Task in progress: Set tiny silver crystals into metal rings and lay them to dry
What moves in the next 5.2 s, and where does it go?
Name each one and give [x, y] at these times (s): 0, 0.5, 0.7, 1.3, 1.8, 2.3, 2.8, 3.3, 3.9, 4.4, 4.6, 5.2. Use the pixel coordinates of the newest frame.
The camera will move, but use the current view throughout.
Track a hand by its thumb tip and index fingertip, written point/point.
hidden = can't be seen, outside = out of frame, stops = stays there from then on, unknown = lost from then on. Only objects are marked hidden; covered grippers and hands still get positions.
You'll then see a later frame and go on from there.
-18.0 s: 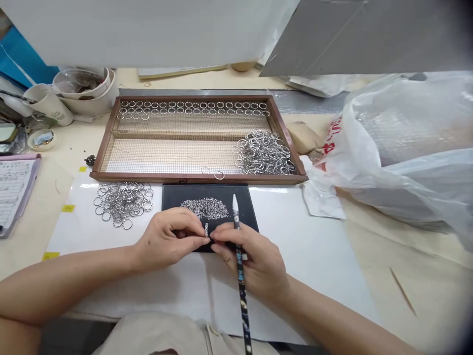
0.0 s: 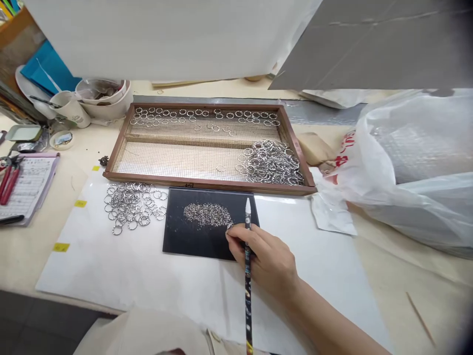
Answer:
black patterned wax picker pencil: [248, 278] [248, 278] [248, 278] [261, 290] [250, 288] [278, 285] [337, 287] [345, 233] [339, 255] [322, 257] [322, 257] [317, 240]
silver metal ring: [229, 228] [229, 227] [228, 228] [231, 234] [226, 233] [213, 228] [211, 249] [202, 241] [202, 238] stops
right hand: [234, 234]/[229, 238] [234, 234]/[229, 237] [233, 233]/[228, 237] [233, 238]/[231, 242] [228, 240]/[225, 243] [236, 235]/[232, 235] [266, 224]/[252, 216] [288, 218]/[268, 219] [241, 231]/[238, 234] [233, 233]/[237, 239] [232, 233]/[236, 238] [241, 230]/[243, 238]

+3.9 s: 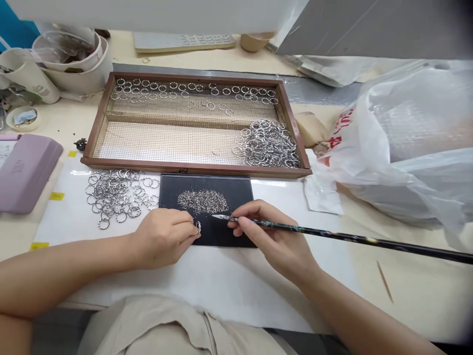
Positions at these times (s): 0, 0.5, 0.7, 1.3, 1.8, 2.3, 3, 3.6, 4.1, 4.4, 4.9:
black patterned wax picker pencil: [344, 238] [324, 241] [324, 240] [322, 224] [320, 224] [318, 222] stops
right hand: [238, 218]/[235, 220] [230, 219]/[234, 225] [229, 219]/[233, 225] [239, 217]/[241, 225] [236, 218]/[239, 224] stops

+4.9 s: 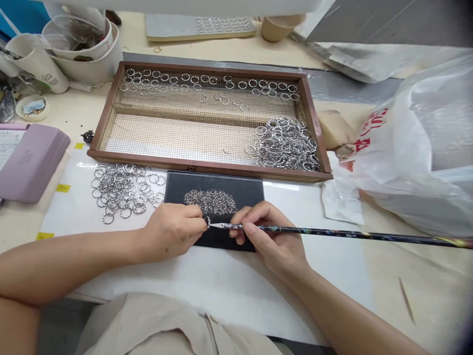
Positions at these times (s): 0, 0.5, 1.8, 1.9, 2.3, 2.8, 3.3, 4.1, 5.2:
black patterned wax picker pencil: [342, 234] [342, 233] [338, 246] [343, 239] [344, 233] [344, 233] [344, 233] [352, 291] [305, 255]
silver metal ring: [207, 222] [207, 222] [205, 221] [205, 221] [205, 222] [206, 222] [206, 223] [208, 232] [204, 240]
left hand: [204, 223]/[195, 235] [205, 223]/[196, 234] [203, 224]/[195, 234] [203, 222]/[195, 233] [202, 224]/[194, 233] [204, 223]/[193, 234] [203, 223]/[193, 235] [204, 235]/[192, 242] [197, 245]/[196, 248]
right hand: [245, 220]/[249, 229] [244, 221]/[247, 229] [237, 217]/[240, 225] [245, 217]/[247, 225] [245, 221]/[247, 230] [243, 219]/[247, 229] [243, 220]/[247, 232] [302, 241]/[280, 227] [344, 169]/[335, 168]

